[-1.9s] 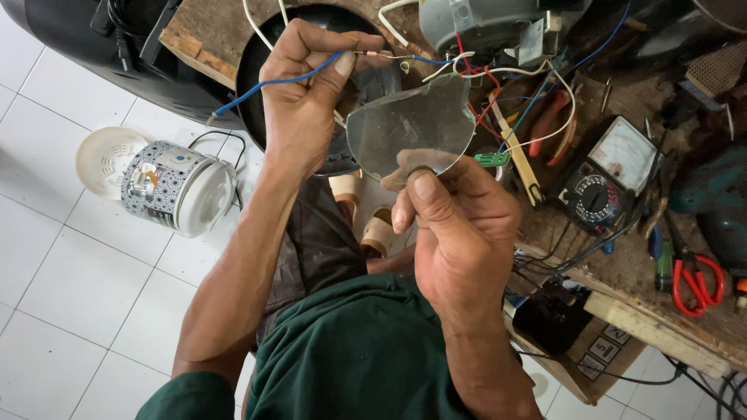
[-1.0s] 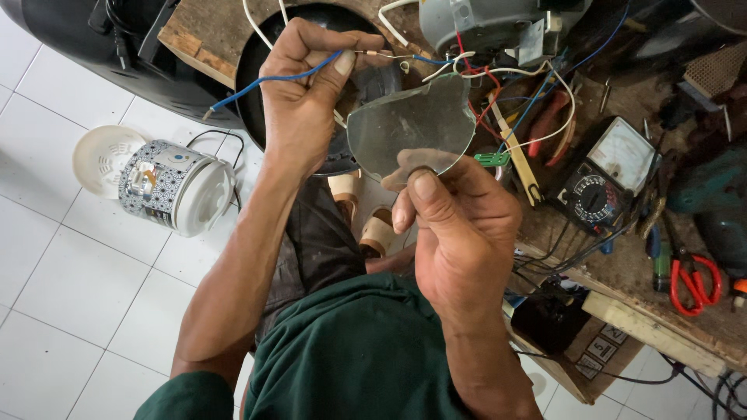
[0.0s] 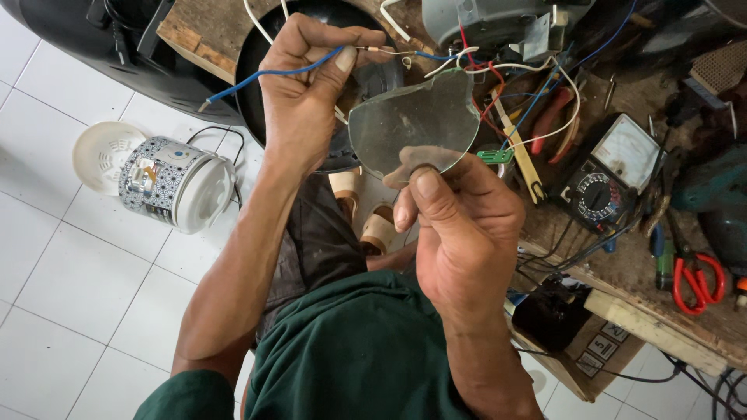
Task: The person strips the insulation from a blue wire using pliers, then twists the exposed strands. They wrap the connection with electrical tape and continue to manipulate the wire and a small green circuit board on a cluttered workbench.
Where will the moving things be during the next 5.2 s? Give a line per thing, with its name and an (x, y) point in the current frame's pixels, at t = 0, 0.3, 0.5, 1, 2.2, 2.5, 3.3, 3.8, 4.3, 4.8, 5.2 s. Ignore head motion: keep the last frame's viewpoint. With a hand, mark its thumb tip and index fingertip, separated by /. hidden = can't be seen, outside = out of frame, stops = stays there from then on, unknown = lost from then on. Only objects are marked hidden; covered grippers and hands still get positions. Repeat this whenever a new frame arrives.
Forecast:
blue wire with thermal fuse: (365, 48) (365, 49) (364, 49) (363, 51) (334, 86) (329, 105) (360, 134) (360, 134) (360, 134) (380, 128) (378, 120)
broken glass shard: (413, 126) (412, 127) (412, 127) (412, 126) (561, 205) (668, 257) (685, 243) (697, 234) stops
left hand: (354, 46)/(348, 47) (354, 45)/(348, 48) (354, 47)/(348, 49) (354, 48)/(346, 49) (346, 89)/(330, 85) (338, 123)/(327, 111) (307, 239)/(288, 204) (316, 244)/(290, 207) (313, 245)/(289, 209) (370, 164)/(381, 140) (385, 135)/(376, 138)
right hand: (424, 179)/(413, 163) (422, 178)/(409, 159) (423, 181)/(410, 162) (421, 178)/(410, 166) (542, 229)/(540, 237) (646, 267)/(646, 274) (712, 258)/(713, 254) (657, 272)/(656, 266) (436, 275)/(454, 245) stops

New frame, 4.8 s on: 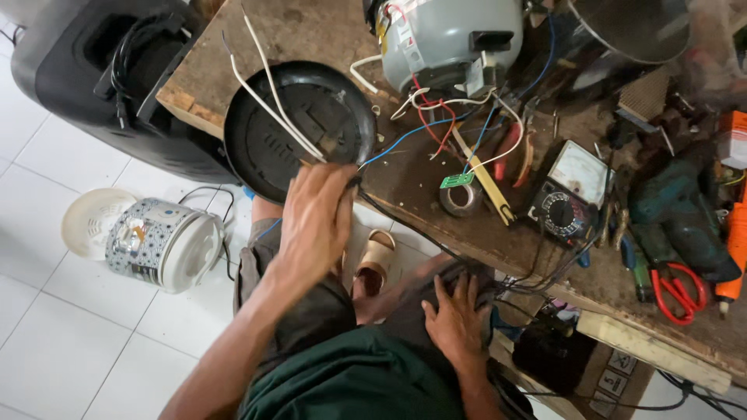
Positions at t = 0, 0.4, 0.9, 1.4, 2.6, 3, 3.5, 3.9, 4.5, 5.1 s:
blue wire with thermal fuse: (356, 170) (355, 165) (375, 170) (381, 178) (375, 215) (373, 210) (375, 214) (374, 214) (365, 206) (381, 224)
left hand: (346, 197)/(355, 176) (359, 173)/(351, 176) (374, 180)/(380, 175) (379, 184)/(389, 178) (370, 237)/(381, 219) (370, 240)/(373, 222) (373, 234)/(373, 223) (374, 232)/(374, 223) (373, 221)/(372, 216) (395, 235)/(397, 223)
right hand: (424, 304)/(438, 278) (427, 308)/(441, 282) (427, 308)/(441, 282) (426, 308)/(437, 281) (396, 187)/(395, 191) (394, 192)/(393, 194) (383, 208)/(381, 207) (382, 204)/(378, 202) (460, 205)/(458, 196) (514, 220)/(528, 203)

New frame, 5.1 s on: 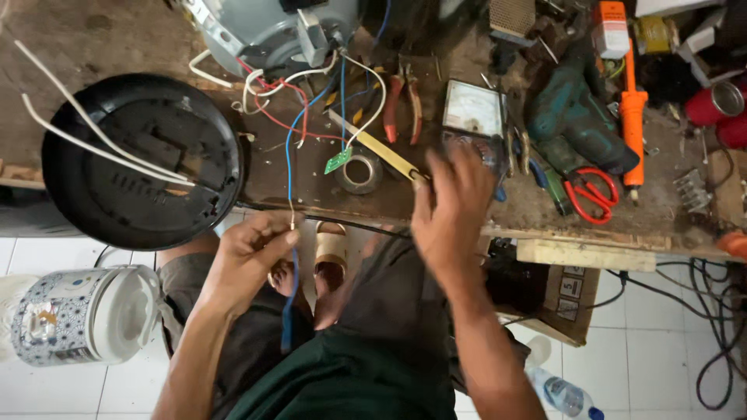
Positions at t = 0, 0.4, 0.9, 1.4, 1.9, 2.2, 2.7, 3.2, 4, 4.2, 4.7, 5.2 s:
blue wire with thermal fuse: (293, 224) (300, 197) (297, 180) (298, 182) (306, 203) (286, 187) (308, 198) (323, 204) (323, 198) stops
left hand: (300, 235)/(300, 220) (313, 203)/(310, 188) (304, 180)/(292, 185) (308, 183)/(296, 183) (317, 217)/(320, 210) (303, 193)/(301, 191) (309, 191)/(296, 197) (320, 196)/(313, 194) (305, 201)/(312, 202) (310, 198)/(315, 197) (308, 200)/(314, 197) (313, 197)/(317, 193)
right hand: (414, 179)/(421, 158) (325, 231)/(320, 226) (390, 190)/(394, 172) (384, 185)/(386, 173) (385, 183)/(385, 165) (391, 182)/(396, 176) (480, 170)/(480, 167) (342, 209)/(340, 206) (363, 195)/(357, 188) (356, 197)/(352, 192) (347, 197)/(349, 201) (349, 197)/(352, 199)

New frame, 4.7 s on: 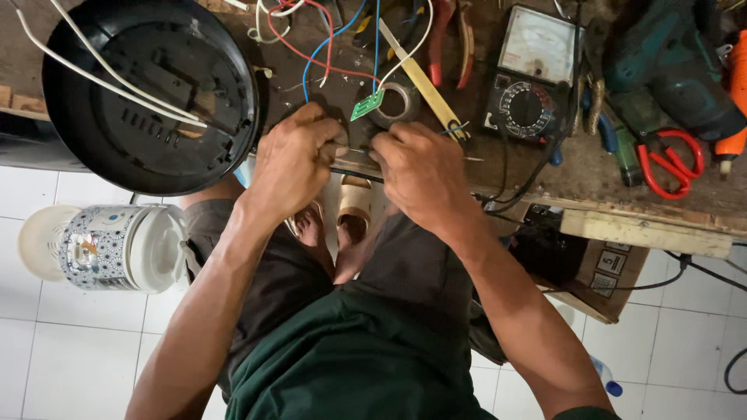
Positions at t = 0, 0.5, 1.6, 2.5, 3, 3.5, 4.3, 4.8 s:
left hand: (332, 150)/(339, 147) (339, 147)/(343, 143) (330, 144)/(337, 147) (341, 145)/(338, 141) (346, 141)/(338, 142) (346, 142)/(341, 142) (334, 149)/(340, 144) (346, 146)/(341, 143)
right hand: (377, 150)/(379, 154) (378, 150)/(382, 152) (381, 165)/(371, 172) (375, 146)/(380, 147) (376, 148)/(382, 146) (366, 143)/(372, 144) (379, 160)/(376, 171) (388, 151)/(391, 147)

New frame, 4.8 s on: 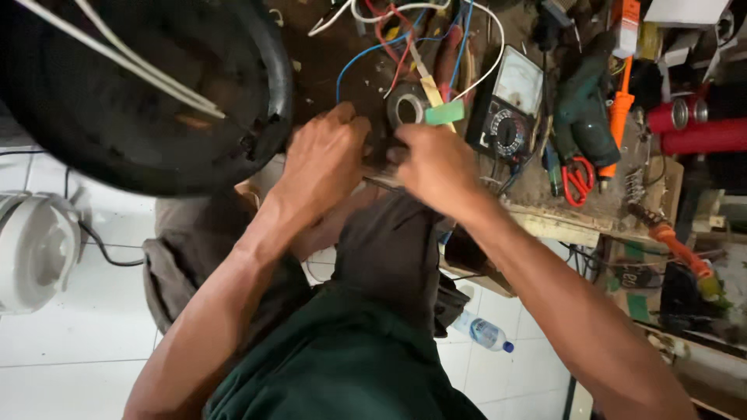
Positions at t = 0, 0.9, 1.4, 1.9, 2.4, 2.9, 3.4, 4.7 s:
right hand: (401, 160)/(400, 157) (402, 160)/(406, 166) (397, 161)/(406, 168) (404, 165)/(408, 166) (398, 162)/(409, 165) (405, 161)/(409, 162) (405, 162)/(408, 162) (394, 179)/(395, 174)

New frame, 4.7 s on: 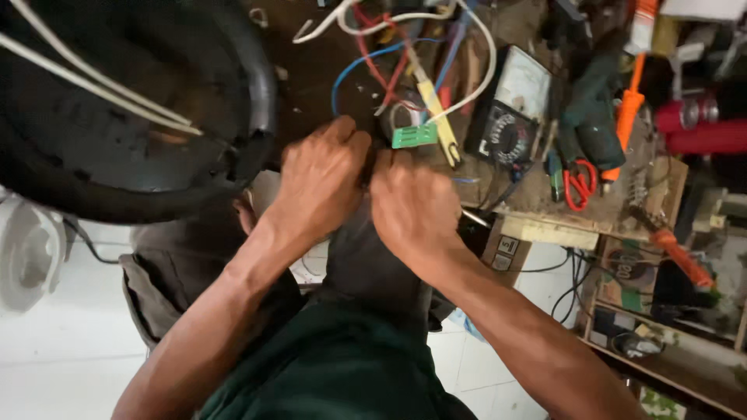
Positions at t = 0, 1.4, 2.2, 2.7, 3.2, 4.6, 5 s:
blue wire with thermal fuse: (370, 167) (376, 162) (407, 178) (401, 183) (398, 169) (418, 166) (446, 176)
dark rusty pliers: hidden hidden (570, 141) (570, 141) (570, 141) hidden (552, 119)
left hand: (352, 173)/(359, 164) (368, 161)/(361, 161) (400, 178)/(403, 173) (392, 178)/(387, 179) (400, 173)/(396, 171) (410, 178)/(418, 172) (441, 188)/(451, 179)
right hand: (392, 190)/(393, 184) (400, 171)/(404, 174) (416, 182)/(418, 178) (417, 187)/(413, 187) (529, 124)/(508, 124) (559, 139)/(559, 134) (540, 128)/(561, 112)

